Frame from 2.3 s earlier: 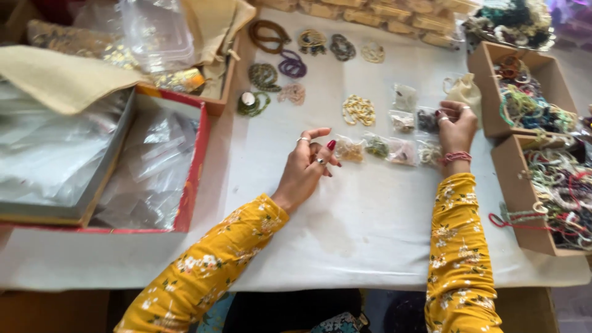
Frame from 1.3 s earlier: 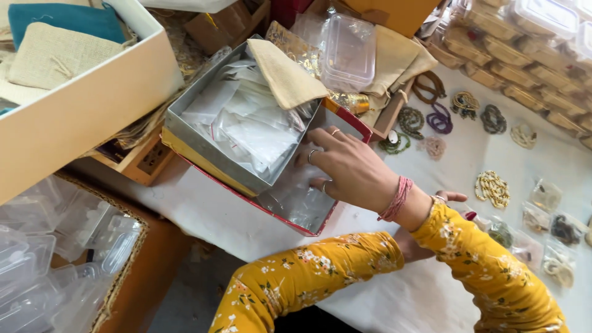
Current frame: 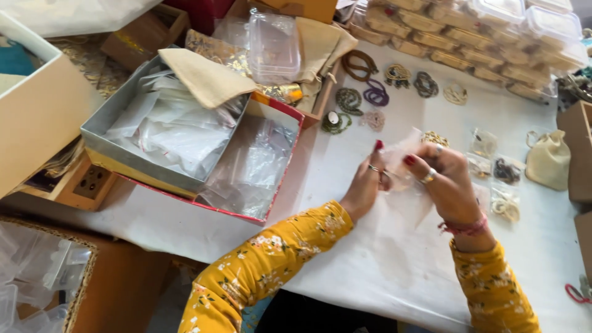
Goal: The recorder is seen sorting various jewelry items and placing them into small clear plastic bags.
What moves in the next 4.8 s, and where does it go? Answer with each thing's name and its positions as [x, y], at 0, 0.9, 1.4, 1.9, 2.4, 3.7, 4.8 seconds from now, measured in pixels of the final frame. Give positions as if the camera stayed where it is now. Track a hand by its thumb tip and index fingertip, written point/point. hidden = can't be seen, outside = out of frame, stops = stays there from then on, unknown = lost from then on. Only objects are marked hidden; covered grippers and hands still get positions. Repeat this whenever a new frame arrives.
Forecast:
small clear zip bag: [403, 162] [468, 211] [445, 204] [439, 187] [426, 174] [438, 195] [442, 182]
small clear zip bag: [403, 162] [477, 215] [453, 208] [446, 191] [431, 177] [441, 197] [409, 165]
left hand: [377, 149]/[397, 160] [411, 170]/[398, 180] [435, 204]/[439, 199] [435, 189]/[431, 187] [430, 172]/[406, 154] [432, 202]/[428, 199] [393, 164]/[394, 153]
right hand: [409, 160]/[406, 164] [482, 172]/[462, 181] [476, 186]/[451, 185] [447, 191]/[440, 185] [445, 192]/[445, 190] [443, 195]/[454, 193] [449, 198]/[442, 180]

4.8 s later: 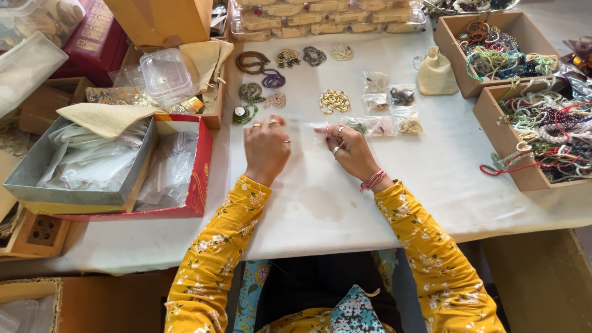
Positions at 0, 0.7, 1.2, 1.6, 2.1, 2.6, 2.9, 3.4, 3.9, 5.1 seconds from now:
small clear zip bag: [319, 130] [324, 147] [325, 145] [315, 139] [309, 131] [315, 138] [313, 133] [313, 132] [302, 136] [311, 142]
small clear zip bag: [290, 128] [247, 165] stops
cream bead necklace with dark pendants: [288, 57] [288, 57] [288, 57] [288, 57] [288, 57] [286, 67] [288, 72] [298, 85] [320, 106] [323, 134]
left hand: [282, 133]/[281, 124] [335, 165]/[328, 122] [328, 154]/[325, 130] [319, 148]/[311, 121] [316, 151]/[309, 127] [323, 153]/[313, 128] [323, 153]/[313, 128] [323, 148]/[308, 122] [320, 140]/[296, 118] [329, 157]/[307, 114]
right hand: [331, 141]/[317, 129] [328, 148]/[320, 141] [323, 149]/[321, 143] [320, 136]/[314, 132] [295, 76]/[287, 54] [298, 73]/[282, 65] [297, 76]/[290, 64] [308, 81]/[295, 78] [336, 104]/[314, 93] [326, 134]/[318, 121]

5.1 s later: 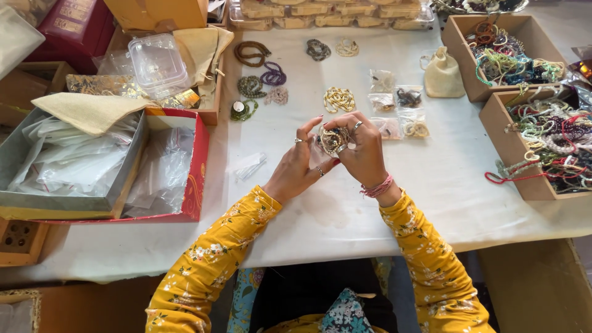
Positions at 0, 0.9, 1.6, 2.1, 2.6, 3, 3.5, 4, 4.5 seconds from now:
small clear zip bag: [320, 148] [316, 148] [319, 152] [319, 155] [316, 154] [314, 139] stops
cream bead necklace with dark pendants: [333, 140] [327, 140] [328, 148] [322, 153] [326, 145] [330, 139] [318, 147] stops
left hand: [339, 164]/[317, 117] [331, 159]/[311, 114] [328, 165]/[321, 121] [329, 167]/[320, 120] [328, 161]/[314, 114] [322, 148]/[315, 123] [311, 137]/[315, 135] [315, 141]/[318, 131] [319, 150]/[320, 136]
right hand: [336, 140]/[329, 126] [332, 146]/[327, 124] [326, 151]/[323, 142] [321, 156]/[320, 147] [316, 158]/[311, 151] [336, 140]/[329, 130] [327, 143]/[323, 140] [329, 145]/[327, 137] [334, 146]/[323, 138]

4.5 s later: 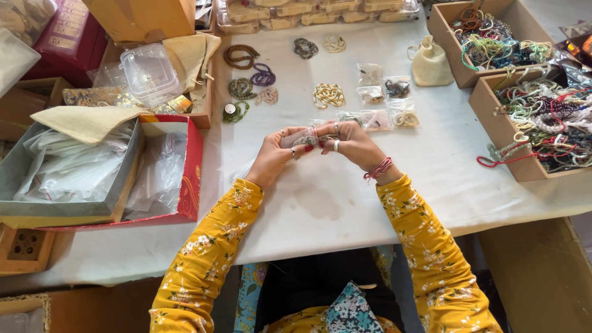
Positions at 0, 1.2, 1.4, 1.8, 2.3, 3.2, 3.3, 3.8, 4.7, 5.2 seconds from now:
small clear zip bag: [300, 140] [299, 138] [298, 140] [297, 138] [304, 132] [302, 140] [302, 139] [302, 141] [304, 142] [311, 145]
left hand: [308, 148]/[310, 134] [304, 140]/[304, 123] [303, 138]/[304, 122] [303, 142]/[294, 116] [304, 143]/[304, 126] [301, 138]/[308, 128] [302, 140]/[307, 129] [303, 138]/[309, 122] [306, 142]/[314, 132] [301, 140]/[309, 132]
right hand: [323, 143]/[312, 136] [321, 137]/[312, 133] [320, 139]/[311, 133] [317, 140]/[311, 136] [321, 133]/[319, 126] [320, 141]/[317, 134] [321, 140]/[314, 134] [317, 145]/[316, 140] [315, 143]/[312, 136] [319, 138]/[317, 132]

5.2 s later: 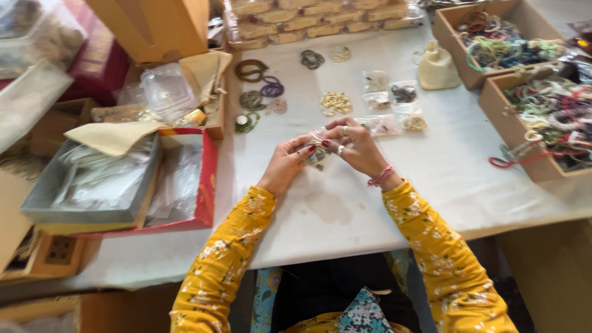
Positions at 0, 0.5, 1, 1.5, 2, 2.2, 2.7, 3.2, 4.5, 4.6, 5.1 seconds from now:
small clear zip bag: [318, 151] [323, 154] [324, 156] [323, 156] [324, 152] [325, 154] [326, 152] [397, 64] [418, 66] stops
small clear zip bag: hidden hidden hidden hidden hidden hidden hidden hidden [289, 129] [294, 123] [334, 119]
cream bead necklace with dark pendants: [317, 155] [323, 159] [323, 160] [322, 160] [324, 157] [324, 157] [326, 155] [395, 67] [418, 68] stops
left hand: [309, 146]/[317, 138] [319, 148]/[325, 140] [321, 147]/[326, 141] [318, 142]/[325, 140] [316, 143]/[321, 142] [314, 143]/[319, 141] [313, 139]/[315, 140] [292, 131]/[308, 134] [334, 155]/[332, 140] [331, 146]/[330, 130] [323, 134]/[328, 132]
right hand: [325, 143]/[323, 137] [334, 147]/[331, 138] [336, 151]/[337, 143] [336, 151]/[337, 145] [340, 142]/[338, 133] [347, 135]/[341, 124] [340, 137]/[335, 133] [414, 55]/[410, 52] [293, 137]/[278, 131] [311, 121]/[303, 113] [346, 124]/[349, 121]

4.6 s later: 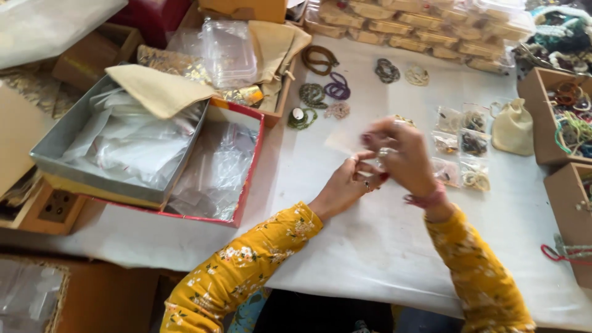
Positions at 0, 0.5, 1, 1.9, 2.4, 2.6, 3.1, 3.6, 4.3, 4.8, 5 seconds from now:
small clear zip bag: [347, 141] [389, 147] [387, 161] [388, 170] [387, 174] [384, 174] [390, 173] [378, 166] [390, 170] [393, 167] [396, 160]
left hand: [379, 177]/[379, 158] [376, 163]/[379, 161] [366, 157]/[370, 151] [381, 172]/[381, 171] [379, 174]/[375, 170] [378, 175]/[379, 169] [382, 169]/[390, 161] [372, 166]/[375, 154] [398, 193]/[403, 140] [399, 188]/[391, 147] [395, 181]/[382, 140]
right hand: [370, 147]/[365, 137] [404, 161]/[407, 158] [393, 177]/[416, 151] [397, 181]/[413, 160] [397, 186]/[411, 176] [396, 186]/[404, 180] [388, 189]/[394, 184] [391, 184]/[393, 177] [397, 184]/[387, 173] [397, 179]/[390, 177] [399, 136]/[391, 137]

